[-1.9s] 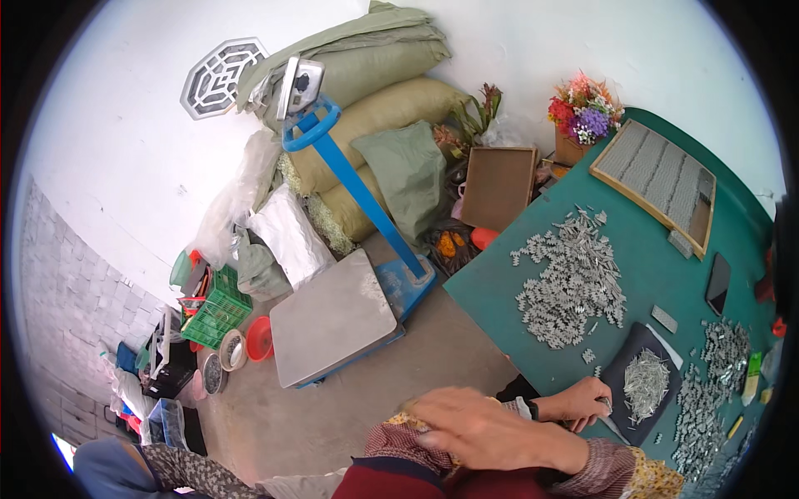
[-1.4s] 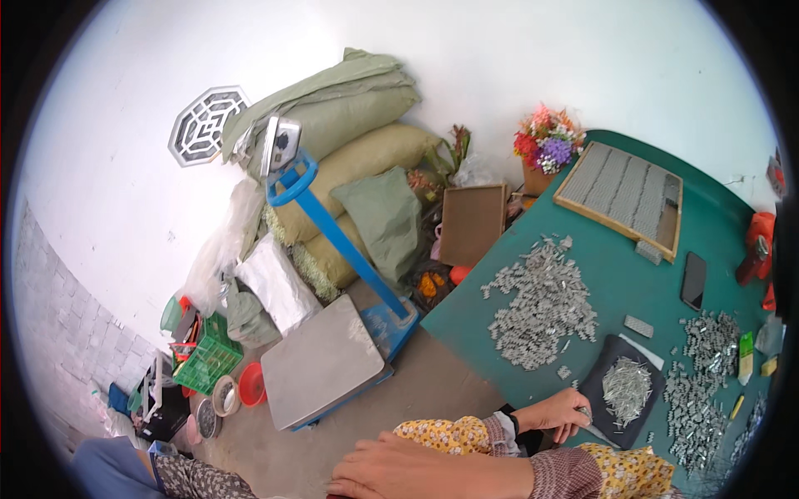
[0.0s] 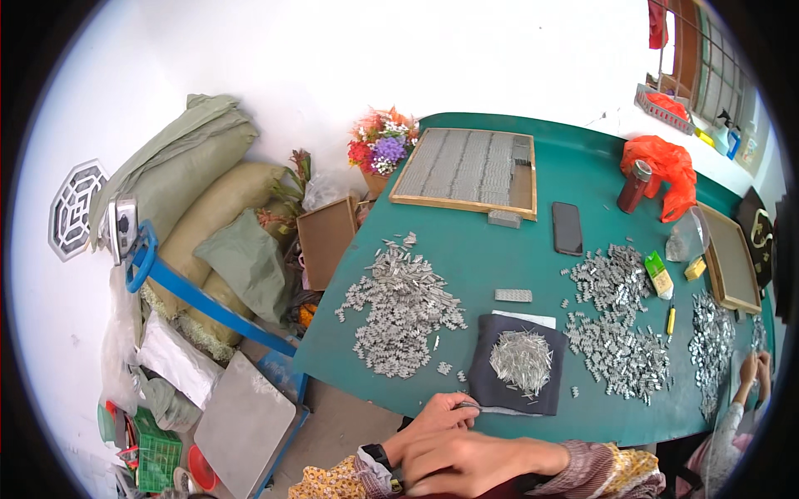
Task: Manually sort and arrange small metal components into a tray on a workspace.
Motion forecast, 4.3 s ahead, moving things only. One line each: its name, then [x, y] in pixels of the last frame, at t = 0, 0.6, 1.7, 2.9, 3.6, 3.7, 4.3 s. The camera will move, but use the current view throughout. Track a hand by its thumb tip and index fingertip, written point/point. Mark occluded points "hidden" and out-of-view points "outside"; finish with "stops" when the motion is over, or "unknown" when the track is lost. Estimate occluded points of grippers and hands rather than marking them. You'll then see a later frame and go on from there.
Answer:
metal watch band segment: [467, 404] [453, 399] hidden [470, 413] [481, 408] stops
left hand: [475, 410]/[478, 411] [464, 409]/[457, 398] [450, 398]/[455, 403] [484, 419]/[489, 421] [490, 416]/[492, 421] stops
right hand: [419, 492]/[413, 488] [513, 463]/[512, 461] outside [561, 495]/[557, 492] [565, 485]/[564, 483] [566, 486]/[565, 485] [577, 485]/[579, 482]

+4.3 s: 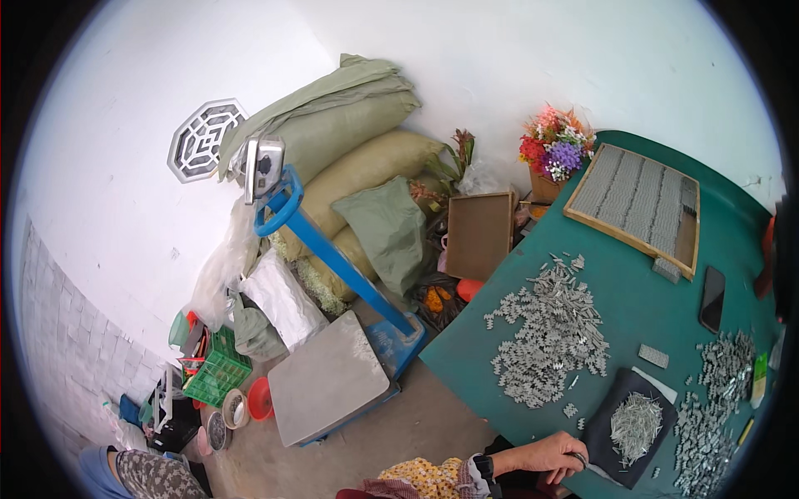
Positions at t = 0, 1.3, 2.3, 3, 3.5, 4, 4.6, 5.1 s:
metal watch band segment: [577, 458] [576, 456] [551, 452] hidden hidden hidden [557, 454] [574, 455]
left hand: [579, 466]/[580, 468] [580, 465]/[580, 469] [553, 460]/[555, 462] [563, 448]/[564, 450] [530, 426]/[533, 430] [565, 449]/[567, 450] [558, 460]/[563, 459] [576, 463]/[580, 462]

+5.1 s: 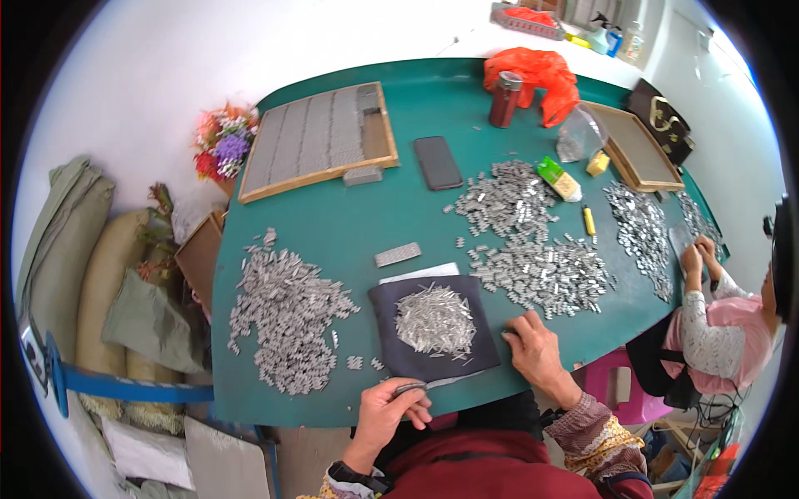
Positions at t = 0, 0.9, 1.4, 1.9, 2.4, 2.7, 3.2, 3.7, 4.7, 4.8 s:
metal watch band segment: [409, 388] [427, 393] [432, 396] [439, 395] [437, 395] [438, 396] [442, 402] [433, 395] [442, 402] [442, 402]
left hand: [418, 392]/[423, 387] [435, 396]/[440, 392] [441, 398]/[447, 393] [449, 395]/[455, 392] [447, 397]/[452, 392] [449, 397]/[454, 393] [455, 403]/[460, 404] [442, 397]/[447, 396] [451, 406]/[455, 404] [451, 406]/[456, 404]
right hand: [508, 336]/[513, 327] [483, 370]/[468, 361] [474, 361]/[474, 357] [452, 377]/[445, 374] [451, 379]/[445, 375] [454, 385]/[452, 378] [471, 410]/[452, 388] [472, 358]/[465, 353] [456, 394]/[444, 385] [456, 394]/[444, 386]

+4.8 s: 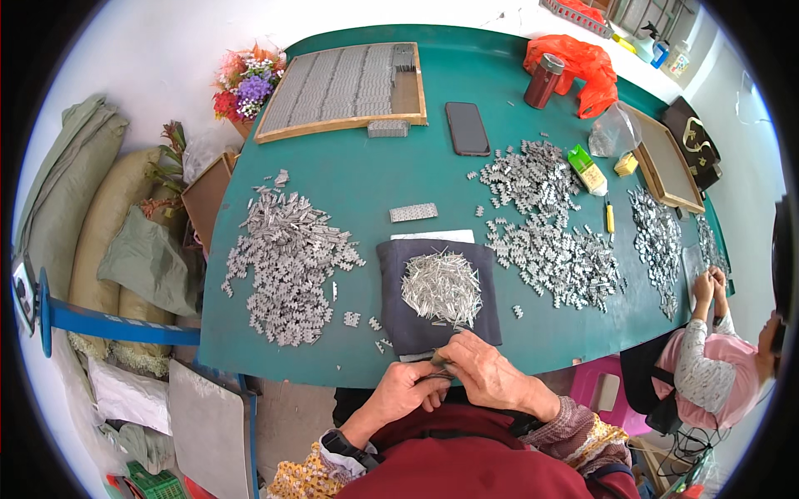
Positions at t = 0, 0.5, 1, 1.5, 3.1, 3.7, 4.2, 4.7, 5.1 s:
metal watch band segment: [436, 375] [437, 377] [430, 377] [422, 368] hidden [443, 387] [455, 352] stops
left hand: [445, 381]/[449, 379] [446, 382]/[453, 380] [445, 382]/[446, 386] [431, 372]/[441, 354] [483, 382]/[484, 390] [445, 395]/[451, 397] [463, 366]/[467, 348] [468, 367]/[473, 339] [467, 358]/[473, 348]
right hand: [452, 369]/[442, 358] [454, 372]/[444, 362] [447, 384]/[441, 370] [439, 401]/[432, 378] [454, 389]/[442, 388] [464, 390]/[453, 376] [525, 319]/[529, 310] [528, 327]/[525, 320] [536, 333]/[541, 329]

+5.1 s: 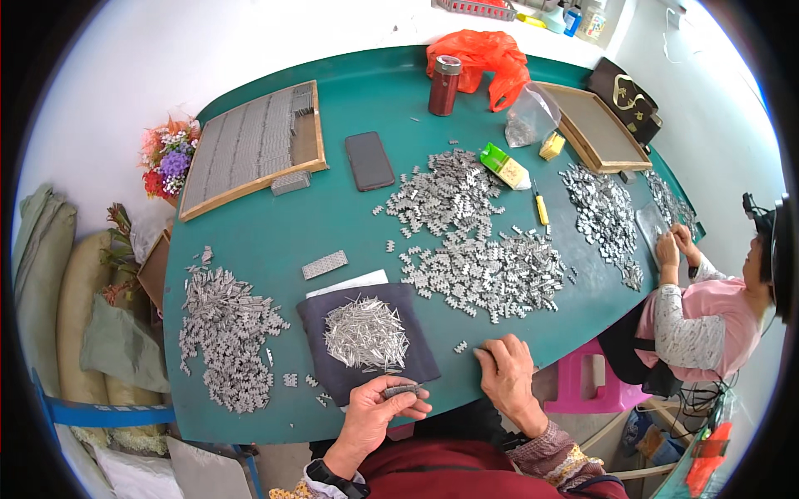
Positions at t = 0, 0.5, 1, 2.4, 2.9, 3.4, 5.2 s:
metal watch band segment: [402, 392] [409, 386] [419, 381] [408, 385] stops
small metal band link: [461, 347] [447, 362] [438, 380] [453, 348] [440, 380] [437, 383] [465, 351]
left hand: [411, 395]/[415, 383] [420, 389]/[425, 385] [428, 384]/[429, 379] stops
right hand: [482, 352]/[486, 348] [453, 365]/[458, 358] [443, 383]/[446, 378] [457, 351]/[465, 344] [453, 383]/[452, 379] [445, 386]/[449, 381] [471, 350]/[474, 344]

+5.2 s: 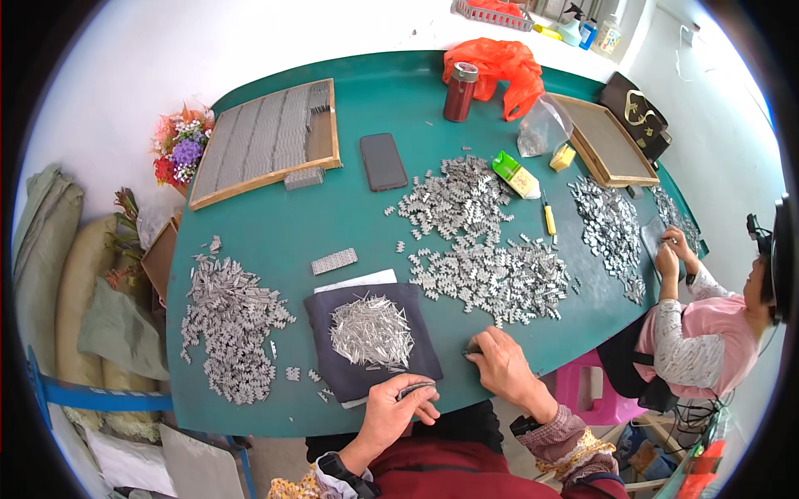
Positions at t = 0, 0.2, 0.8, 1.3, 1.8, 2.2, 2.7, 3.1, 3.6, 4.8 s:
metal watch band segment: [416, 387] [419, 383] [417, 385] [371, 393] [337, 412] [356, 391] [367, 387] [366, 384] [369, 383] [361, 404]
small metal band link: [468, 354] [456, 369] [440, 383] hidden hidden hidden hidden hidden hidden hidden
left hand: [430, 389]/[433, 386] [433, 386]/[437, 381] [429, 387]/[433, 380] [383, 395]/[386, 391] [348, 412]/[351, 409] [367, 394]/[371, 391] [378, 387]/[382, 384] [378, 384]/[381, 380] [378, 384]/[380, 380] [372, 406]/[377, 404]
right hand: [474, 354]/[477, 348] [460, 373]/[465, 368] [441, 386]/[444, 382] [415, 380]/[413, 373] [388, 364]/[389, 362] [391, 356]/[384, 350] [394, 358]/[388, 356] [396, 349]/[390, 341] [382, 372]/[378, 360] [388, 371]/[383, 365]

